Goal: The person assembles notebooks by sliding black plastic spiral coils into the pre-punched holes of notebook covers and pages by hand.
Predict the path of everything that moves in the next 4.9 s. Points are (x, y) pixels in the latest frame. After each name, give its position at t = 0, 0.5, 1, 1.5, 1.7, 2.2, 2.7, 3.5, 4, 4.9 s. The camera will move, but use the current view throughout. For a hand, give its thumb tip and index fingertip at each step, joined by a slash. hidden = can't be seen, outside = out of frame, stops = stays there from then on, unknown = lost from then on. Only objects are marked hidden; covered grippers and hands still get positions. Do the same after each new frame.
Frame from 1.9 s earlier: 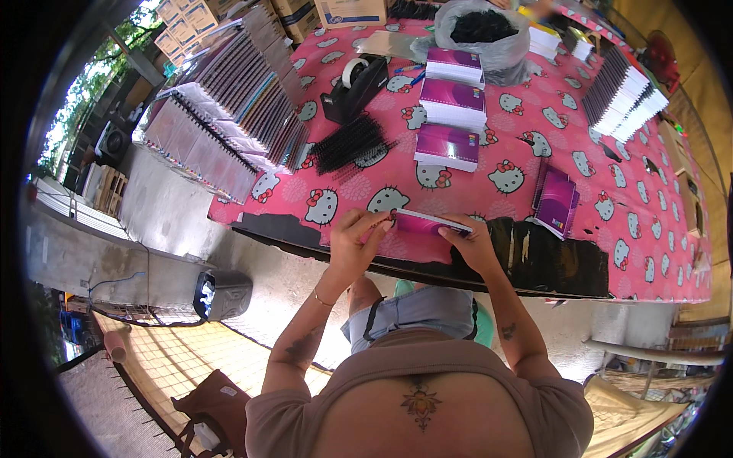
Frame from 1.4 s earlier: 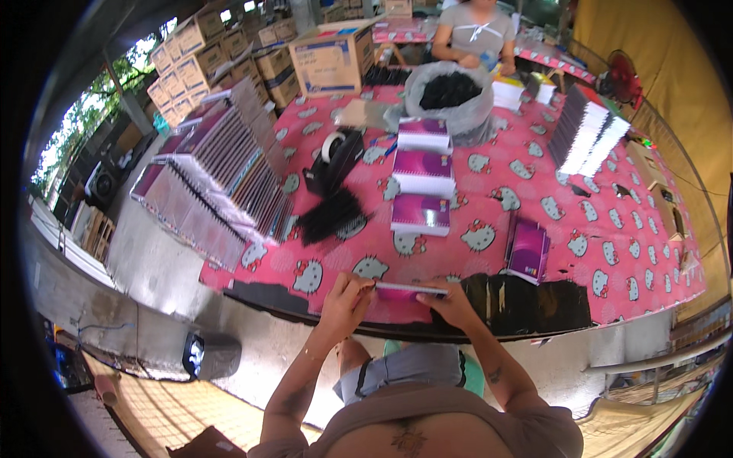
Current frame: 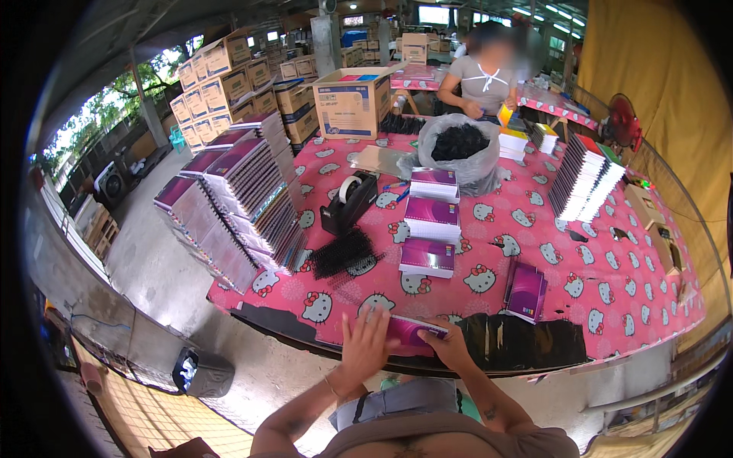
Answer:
black spiral coil: (369, 321) (399, 310) (404, 317) (413, 317) (401, 316) (416, 315) (419, 320) stops
left hand: (398, 342)/(383, 312) (417, 363)/(409, 325) (422, 355)/(410, 317) (413, 331)/(408, 299) (422, 352)/(415, 318) (409, 323)/(408, 307) (417, 328)/(417, 318) (417, 327)/(415, 319) (420, 327)/(417, 319) (418, 333)/(417, 324)
right hand: (420, 332)/(419, 324) (424, 326)/(421, 317) (410, 331)/(408, 319) (409, 326)/(406, 313) (410, 329)/(405, 316) (411, 328)/(409, 312) (426, 327)/(426, 315) (430, 327)/(430, 316) (428, 327)/(428, 314) (430, 332)/(433, 326)

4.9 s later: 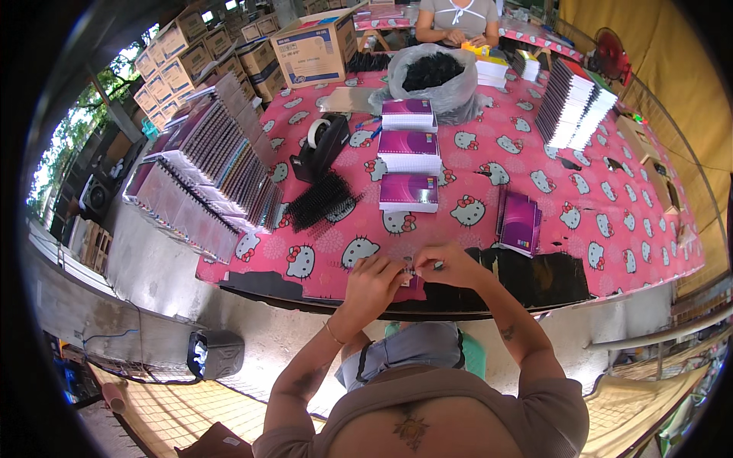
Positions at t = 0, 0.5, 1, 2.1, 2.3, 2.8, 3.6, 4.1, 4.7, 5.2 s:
purple notebook: (404, 276) (405, 272) (524, 221) stops
purple notebook: (409, 189) (409, 189) (411, 188) (409, 261) (409, 263) (409, 262) (409, 264) (406, 270) (397, 276) (405, 273)
black spiral coil: (407, 267) (405, 263) (508, 218) stops
black spiral coil: hidden hidden hidden (335, 210) (343, 218) (354, 265) (354, 260) (365, 257) (368, 260) (381, 256)
left hand: (405, 277)/(403, 267) (397, 274)/(399, 266) (409, 206)/(415, 194) (342, 216)/(341, 209) (353, 229)/(353, 214) (368, 263)/(367, 256) (375, 261)/(371, 252) (393, 274)/(373, 241) (386, 274)/(369, 239) (395, 289)/(373, 252)
right hand: (418, 274)/(420, 268) (417, 266)/(423, 254) (523, 221)/(536, 209) (421, 266)/(417, 254) (420, 267)/(416, 256) (419, 267)/(415, 256) (418, 269)/(415, 260) (414, 274)/(412, 261) (408, 275)/(404, 262) (409, 271)/(406, 257)

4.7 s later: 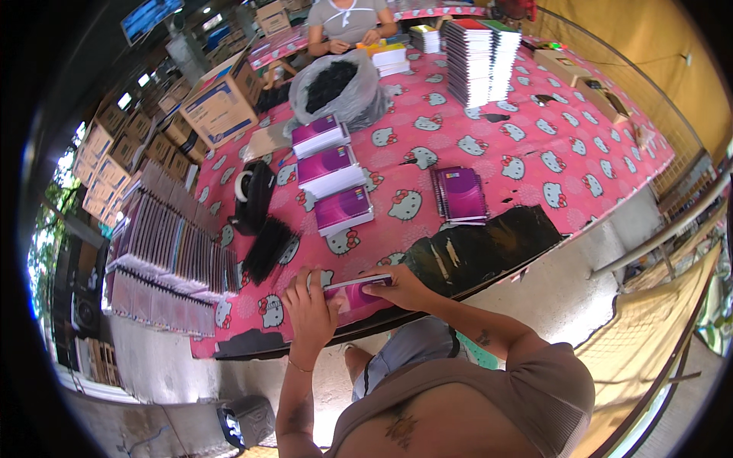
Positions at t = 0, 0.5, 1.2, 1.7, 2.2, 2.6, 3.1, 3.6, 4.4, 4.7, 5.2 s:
purple notebook: (355, 294) (360, 289) (364, 292) (371, 288) (359, 287) (364, 281) (363, 280) (366, 283) (368, 284) (372, 285) (366, 286)
black spiral coil: (323, 290) (334, 281) (344, 291) (343, 293) (348, 282) (357, 276) (361, 275) (368, 278) (370, 277) (376, 279) (365, 276)
left hand: (344, 296)/(317, 270) (360, 306)/(325, 281) (379, 304)/(341, 270) (360, 293)/(351, 292) (393, 323)/(361, 292) (386, 287)/(350, 255) (372, 287)/(354, 264) (370, 283)/(362, 273) (368, 288)/(363, 280) (371, 291)/(365, 282) (354, 289)/(356, 274)
right hand: (366, 290)/(358, 278) (365, 286)/(357, 273) (363, 297)/(356, 287) (374, 292)/(366, 283) (371, 289)/(364, 280) (368, 286)/(359, 274) (364, 288)/(357, 277) (369, 289)/(361, 271) (382, 277)/(375, 270) (386, 281)/(383, 277) (376, 290)/(373, 263)

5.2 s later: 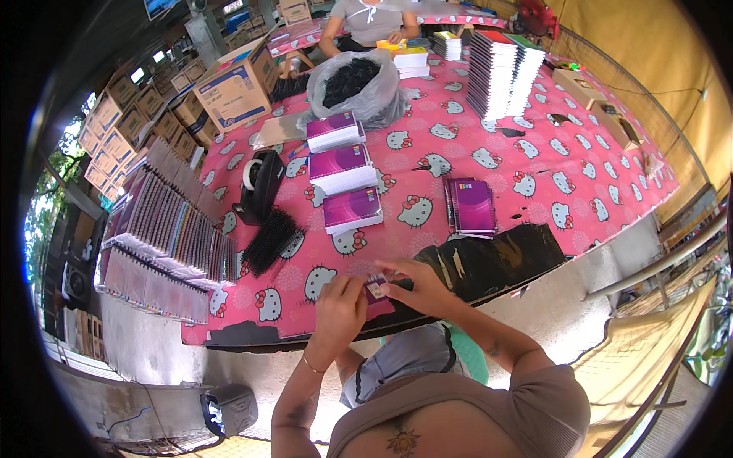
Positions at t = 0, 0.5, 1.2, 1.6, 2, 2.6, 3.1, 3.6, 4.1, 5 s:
purple notebook: (373, 289) (475, 205) stops
purple notebook: (352, 208) (347, 206) (368, 212) (379, 278) (383, 280) (383, 279) (382, 274) (374, 277) stops
purple and white cover sheet: hidden hidden hidden (354, 215) (359, 212) (364, 209) (354, 228) (375, 279) stops
black spiral coil: (372, 278) (414, 245) (458, 208) stops
black spiral coil: hidden hidden hidden hidden hidden hidden hidden hidden (294, 245) (320, 289)
left hand: (360, 290)/(363, 276) (352, 226)/(352, 211) (358, 222)/(361, 209) (357, 235)/(349, 218) (351, 217)/(352, 211) (360, 222)/(359, 218) (336, 246)/(332, 230) (364, 284)/(363, 267) (308, 248)/(300, 243) (331, 287)/(328, 277)
right hand: (382, 294)/(382, 266) (488, 212)/(474, 206) (402, 237)/(402, 209) (394, 280)/(393, 272) (397, 276)/(395, 267) (395, 277)/(395, 268) (396, 273)/(396, 260) (386, 281)/(387, 267) (386, 280)/(381, 270) (383, 278)/(379, 268)

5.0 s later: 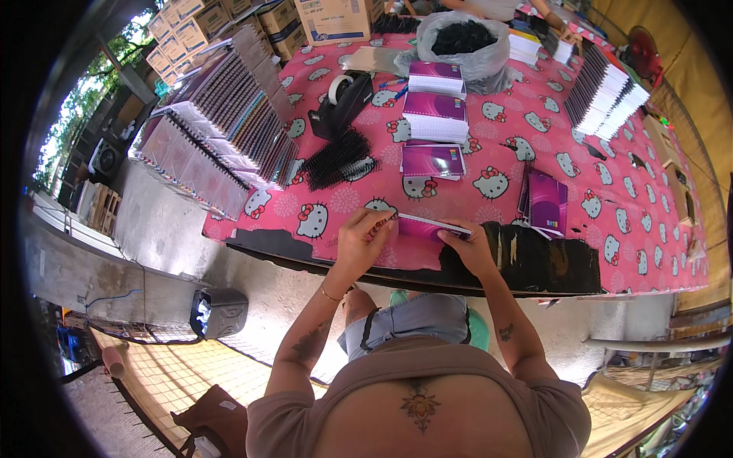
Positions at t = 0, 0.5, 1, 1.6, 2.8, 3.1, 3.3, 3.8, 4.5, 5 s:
purple notebook: (432, 228) (428, 241) (427, 240) (434, 244) (432, 236) (439, 238) (442, 239) (444, 245) (556, 207) (552, 204)
purple and white cover sheet: (432, 229) (428, 243) (427, 242) (435, 245) hidden hidden hidden hidden hidden hidden
purple notebook: (433, 159) (433, 159) (433, 159) (433, 159) (433, 159) (433, 159) (433, 159) (433, 159) (443, 155) (440, 219)
black spiral coil: (376, 222) (380, 226) (382, 222) (405, 232) (427, 229) (442, 233) (445, 235) (447, 237) (544, 204) (539, 200)
left hand: (388, 225)/(389, 213) (405, 239)/(399, 226) (419, 238)/(391, 195) (436, 253)/(419, 205) (444, 265)/(441, 228) (436, 242)/(439, 223) (437, 242)/(439, 231) (439, 243)/(440, 231) (438, 174)/(447, 161) (415, 210)/(425, 188)
right hand: (440, 234)/(439, 223) (439, 245)/(436, 234) (433, 240)/(431, 229) (433, 249)/(431, 239) (432, 246)/(431, 233) (430, 249)/(428, 232) (451, 245)/(447, 226) (456, 245)/(457, 239) (563, 207)/(582, 193) (453, 220)/(463, 203)

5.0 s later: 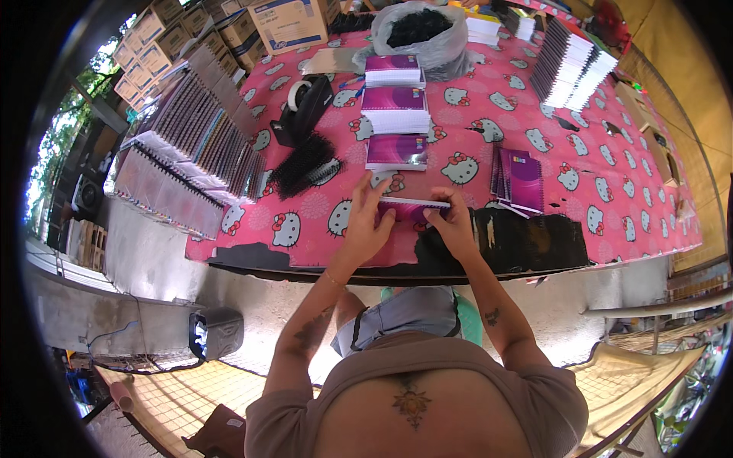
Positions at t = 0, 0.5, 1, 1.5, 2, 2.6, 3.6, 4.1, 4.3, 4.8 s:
purple notebook: (411, 211) (410, 219) (407, 222) (407, 222) (403, 226) (404, 228) (401, 227) (382, 233) (403, 228) (404, 234)
black spiral coil: hidden (318, 169) (347, 219) (351, 217) (357, 212) (376, 209) (383, 220) (381, 225) (405, 222) (408, 226)
left hand: (384, 205)/(391, 182) (330, 171)/(327, 157) (360, 221)/(361, 212) (365, 217)/(364, 210) (386, 224)/(367, 187) (397, 250)/(375, 207) (404, 241)/(397, 207) (415, 261)/(403, 222) (402, 230)/(400, 211) (403, 232)/(400, 223)
right hand: (425, 211)/(433, 192) (423, 220)/(427, 211) (419, 225)/(416, 213) (418, 225)/(415, 215) (412, 228)/(411, 220) (407, 227)/(404, 219) (397, 234)/(393, 221) (397, 238)/(392, 219) (403, 236)/(399, 220) (420, 227)/(419, 221)

